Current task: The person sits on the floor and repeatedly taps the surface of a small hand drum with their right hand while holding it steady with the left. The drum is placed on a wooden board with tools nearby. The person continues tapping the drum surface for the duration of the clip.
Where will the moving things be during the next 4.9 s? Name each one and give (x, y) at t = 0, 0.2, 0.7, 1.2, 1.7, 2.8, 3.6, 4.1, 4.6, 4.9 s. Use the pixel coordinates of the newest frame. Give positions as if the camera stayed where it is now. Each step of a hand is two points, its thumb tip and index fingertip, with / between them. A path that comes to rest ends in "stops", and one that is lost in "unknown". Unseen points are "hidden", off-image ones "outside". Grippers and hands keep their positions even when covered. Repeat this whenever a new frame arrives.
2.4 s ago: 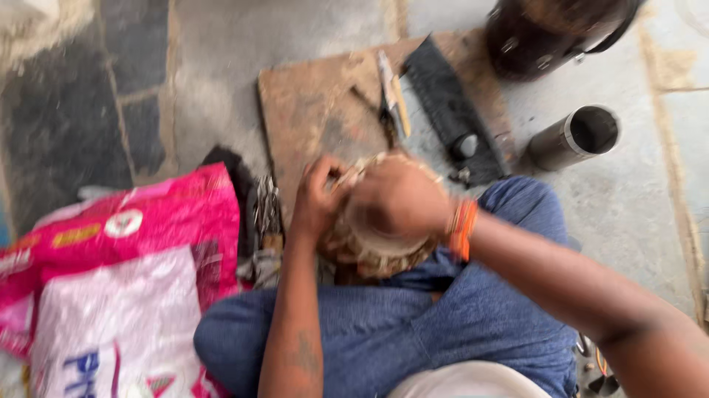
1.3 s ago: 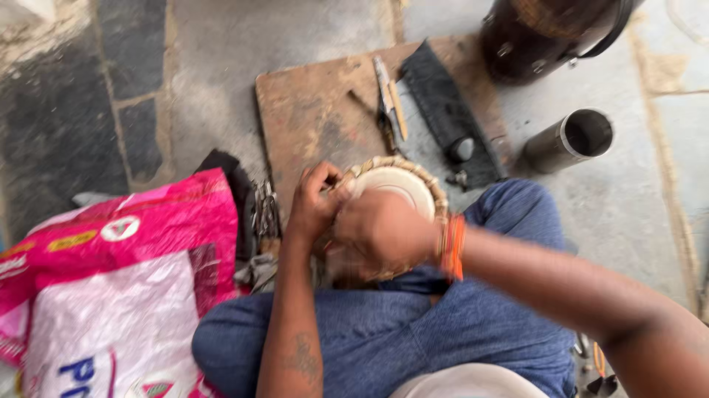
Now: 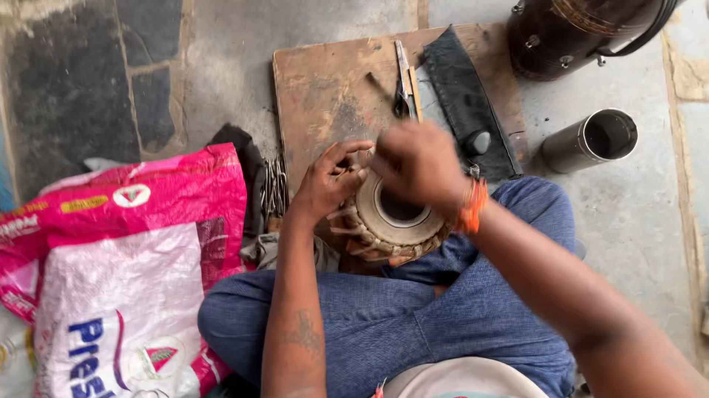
small hand drum (tabla): (397, 206) (401, 197) (389, 201) (396, 196) (398, 194) (402, 191) (398, 203) (398, 198) stops
left hand: (365, 172)/(364, 142) (366, 178)/(368, 144) (360, 167)/(350, 157) (365, 169)/(372, 140) (363, 165)/(364, 143) (366, 168)/(369, 141) (364, 161)/(364, 132) (364, 163)/(349, 143) (362, 161)/(363, 145) (363, 166)/(353, 160)
right hand: (381, 199)/(377, 171) (371, 250)/(375, 230) (361, 214)/(376, 202) (372, 210)/(373, 200) (377, 244)/(383, 234) (379, 236)/(380, 227) (379, 192)/(380, 179) (372, 224)/(374, 205) (375, 236)/(377, 224) (383, 235)/(377, 224)

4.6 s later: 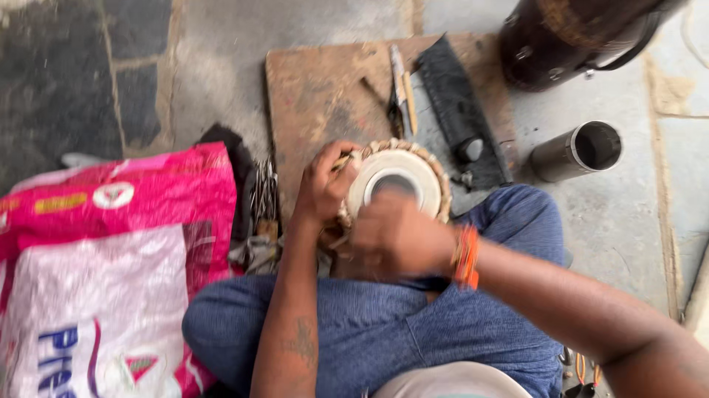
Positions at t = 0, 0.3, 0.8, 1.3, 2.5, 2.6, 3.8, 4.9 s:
left hand: (355, 164)/(355, 148) (355, 168)/(344, 163) (354, 162)/(337, 167) (359, 171)/(360, 149) (359, 164)/(344, 167) (360, 162)/(344, 165) (361, 166)/(364, 145) (365, 166)/(358, 140)
right hand: (365, 240)/(368, 228) (374, 239)/(368, 228) (359, 217)/(369, 201) (368, 223)/(353, 198) (376, 241)/(371, 223) (375, 210)/(378, 198) (363, 242)/(369, 221) (369, 254)/(379, 244)

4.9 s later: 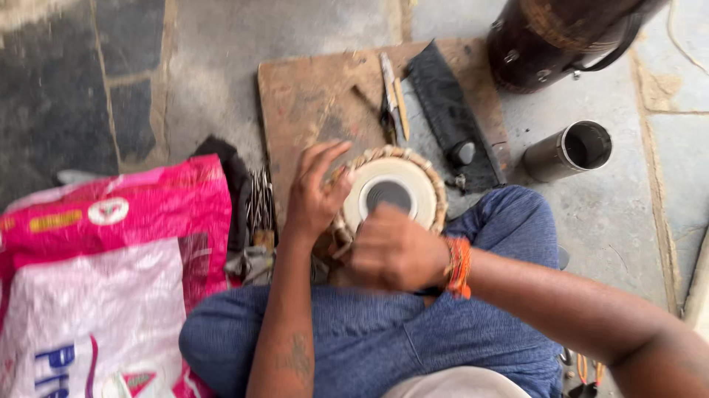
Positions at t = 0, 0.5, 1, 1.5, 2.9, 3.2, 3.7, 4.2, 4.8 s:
left hand: (357, 173)/(350, 148) (351, 170)/(334, 168) (357, 177)/(355, 152) (355, 180)/(347, 150) (348, 176)/(338, 148) (352, 175)/(350, 156) (358, 175)/(349, 153) (359, 171)/(342, 173) (354, 169)/(347, 163)
right hand: (364, 261)/(373, 251) (360, 198)/(371, 181) (367, 230)/(355, 212) (360, 258)/(364, 241) (357, 279)/(368, 256) (371, 225)/(362, 212) (367, 265)/(375, 243) (377, 197)/(384, 184) (369, 254)/(368, 235)

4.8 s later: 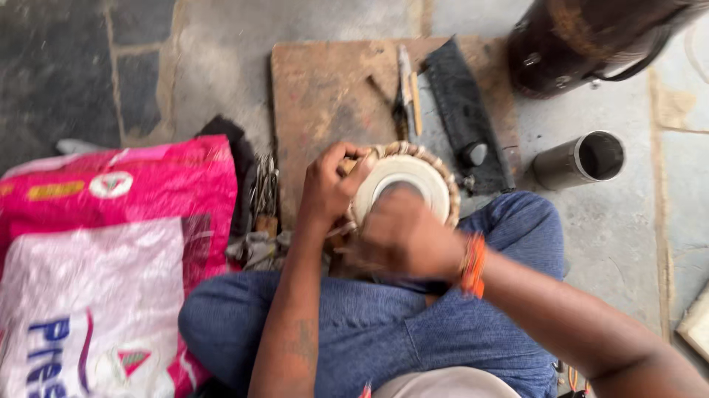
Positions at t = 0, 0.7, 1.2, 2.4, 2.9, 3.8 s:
left hand: (366, 161)/(359, 154) (372, 167)/(373, 138) (368, 165)/(369, 140) (352, 170)/(358, 142) (348, 169)/(352, 148) (344, 188)/(343, 150)
right hand: (375, 248)/(376, 228) (386, 228)/(384, 208) (385, 194)/(386, 176) (366, 238)/(365, 220) (362, 190)/(374, 182) (388, 212)/(377, 180)

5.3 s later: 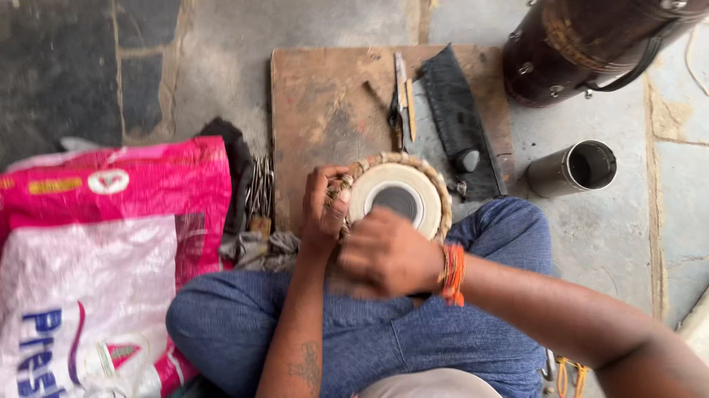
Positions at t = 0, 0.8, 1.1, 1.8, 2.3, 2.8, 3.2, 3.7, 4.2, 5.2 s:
small hand drum (tabla): (392, 207) (394, 201) (393, 194) (387, 192) (379, 202) (381, 203) (381, 199) (377, 197) (376, 206) (376, 206)
left hand: (346, 196)/(342, 169) (356, 208)/(340, 166) (357, 210)/(340, 166) (347, 199)/(333, 161) (343, 198)/(328, 159) (360, 204)/(336, 170) (394, 174)/(395, 164) (406, 180)/(399, 184) (397, 147)/(391, 152) (412, 169)/(407, 173)
right hand: (350, 269)/(366, 250) (381, 222)/(380, 199) (363, 255)/(375, 235) (354, 229)/(357, 213) (350, 192)/(352, 167) (338, 162)/(348, 141) (409, 179)/(416, 156) (420, 185)/(420, 164) (422, 188)/(416, 170) (425, 189)/(417, 172)

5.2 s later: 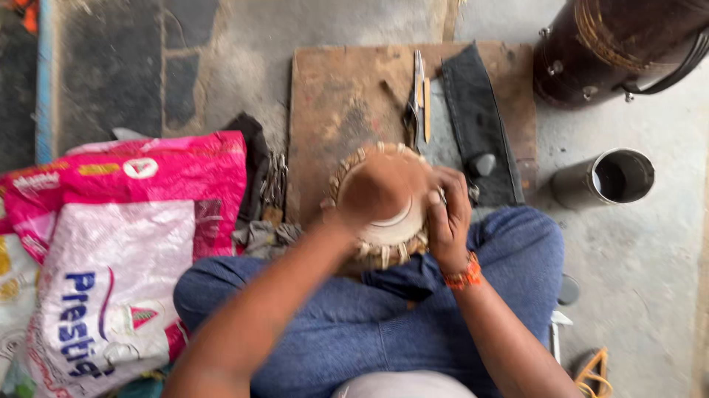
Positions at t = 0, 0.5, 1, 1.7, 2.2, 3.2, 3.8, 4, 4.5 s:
left hand: (419, 171)/(414, 175) (426, 172)/(421, 175) (437, 201)/(432, 202) (439, 210)/(435, 211) (405, 142)/(403, 146) (416, 153)/(409, 158) (432, 192)/(423, 195) (432, 183)/(422, 186) (440, 192)/(428, 195)
right hand: (433, 192)/(428, 174) (432, 196)/(427, 176) (428, 197)/(431, 168) (431, 185)/(420, 158) (429, 199)/(441, 158) (389, 260)/(443, 190) (389, 265)/(445, 186) (386, 267)/(448, 189) (390, 264)/(435, 194)

